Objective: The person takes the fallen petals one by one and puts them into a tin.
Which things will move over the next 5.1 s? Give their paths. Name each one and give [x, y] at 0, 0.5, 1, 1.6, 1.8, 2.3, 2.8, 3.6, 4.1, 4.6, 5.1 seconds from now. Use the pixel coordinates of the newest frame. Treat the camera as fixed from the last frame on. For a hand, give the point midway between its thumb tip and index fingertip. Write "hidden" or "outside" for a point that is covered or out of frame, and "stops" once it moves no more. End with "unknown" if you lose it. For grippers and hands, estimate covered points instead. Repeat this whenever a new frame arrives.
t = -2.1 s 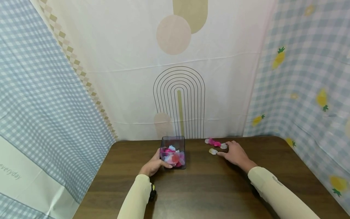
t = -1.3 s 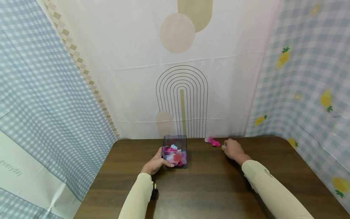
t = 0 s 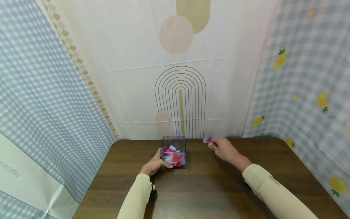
pale yellow and white petals: [211, 145] [203, 149] [203, 148] [198, 144] [190, 142] [176, 141] [171, 142] [171, 146] [171, 146] [171, 148] hidden
right hand: [212, 147] [204, 151] [203, 148] [199, 146] [192, 144] [177, 143] [172, 143] stops

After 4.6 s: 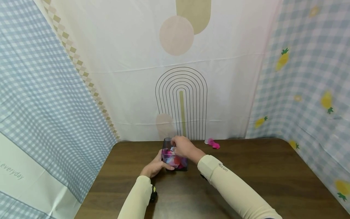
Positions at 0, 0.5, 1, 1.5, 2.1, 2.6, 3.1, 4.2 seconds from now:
right hand: [174, 147] [174, 147] [175, 141] [216, 147] [219, 150] [214, 142] [215, 147] [215, 149]

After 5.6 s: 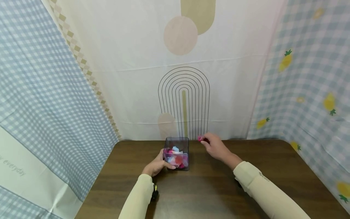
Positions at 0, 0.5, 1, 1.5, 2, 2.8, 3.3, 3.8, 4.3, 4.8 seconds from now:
bright pink petals: [200, 139] [189, 139] [180, 138] [176, 144] [175, 148] [173, 153] stops
right hand: [203, 142] [191, 143] [181, 141] [179, 147] [179, 149] [175, 147] [175, 147] [174, 146] [197, 132] [239, 146]

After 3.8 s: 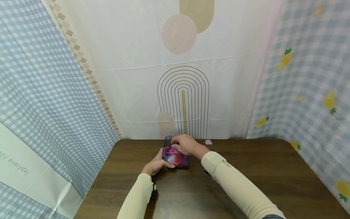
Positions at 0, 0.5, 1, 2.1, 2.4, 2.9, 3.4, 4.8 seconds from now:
whitish petal: [208, 142] [208, 142] [208, 142] [208, 142] [208, 145] [206, 145] [206, 145] [176, 142]
right hand: [173, 145] [196, 131] [239, 145] [214, 146] [210, 145] [212, 148] [213, 146] [184, 142]

